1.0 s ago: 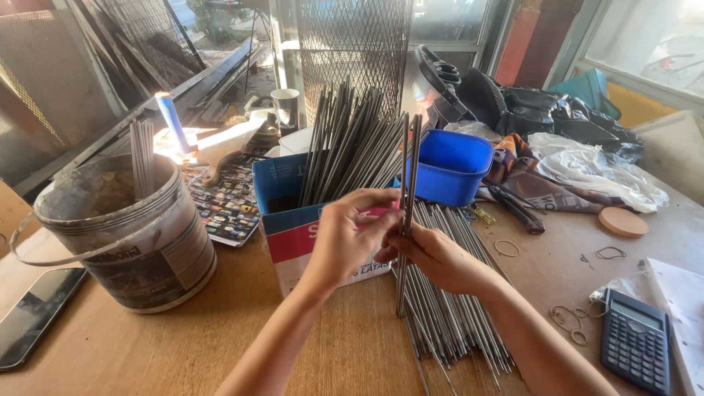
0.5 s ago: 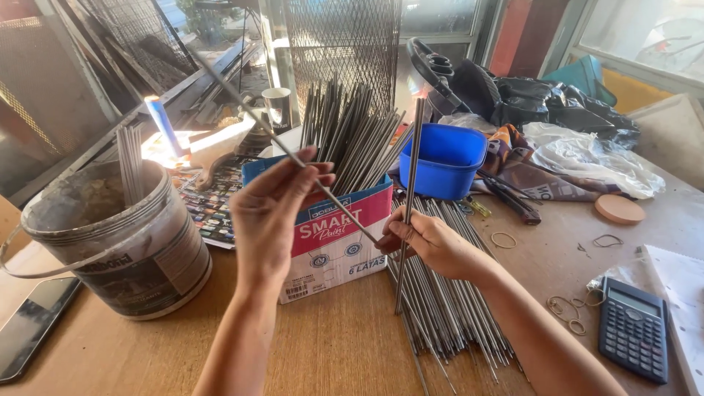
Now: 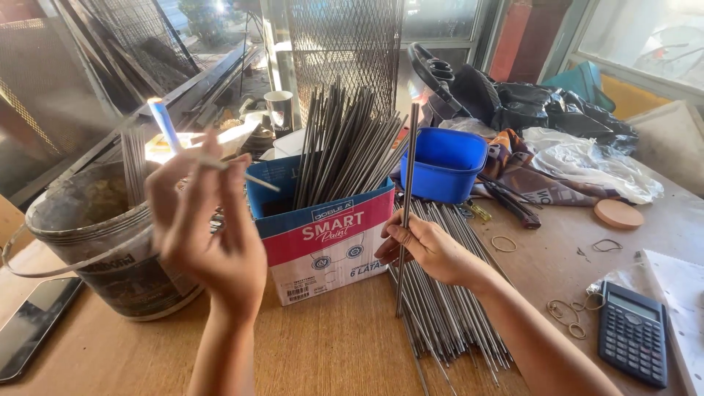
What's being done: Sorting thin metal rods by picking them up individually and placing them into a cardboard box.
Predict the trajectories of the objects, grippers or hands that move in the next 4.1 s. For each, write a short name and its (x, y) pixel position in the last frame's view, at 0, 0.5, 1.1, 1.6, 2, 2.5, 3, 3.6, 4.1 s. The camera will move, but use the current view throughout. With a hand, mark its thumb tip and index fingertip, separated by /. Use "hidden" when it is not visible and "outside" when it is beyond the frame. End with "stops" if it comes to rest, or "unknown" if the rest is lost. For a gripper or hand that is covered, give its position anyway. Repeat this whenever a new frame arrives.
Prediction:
thin metal rod: (209, 163) (312, 159) hidden hidden hidden hidden hidden hidden hidden
thin metal rod: (406, 210) (406, 209) (405, 209) (406, 211) (352, 180) (274, 124) (306, 172) hidden hidden
thin metal rod: (408, 210) (408, 209) (408, 209) (408, 211) (411, 209) (411, 210) (410, 208) (429, 207) (454, 193)
left hand: (232, 158)/(212, 142) (309, 176)/(293, 164) (371, 236)/(373, 230) (404, 254)/(408, 250) (357, 202)/(364, 197) (291, 163)/(290, 163) (306, 183)/(302, 184) (359, 214)/(359, 202) (404, 249)/(413, 239)
right hand: (392, 229)/(383, 240) (390, 226)/(381, 234) (389, 227)/(376, 227) (391, 230)/(374, 211) (392, 225)/(375, 216) (390, 227)/(372, 219) (390, 226)/(372, 217) (407, 226)/(410, 244) (416, 215)/(413, 236)

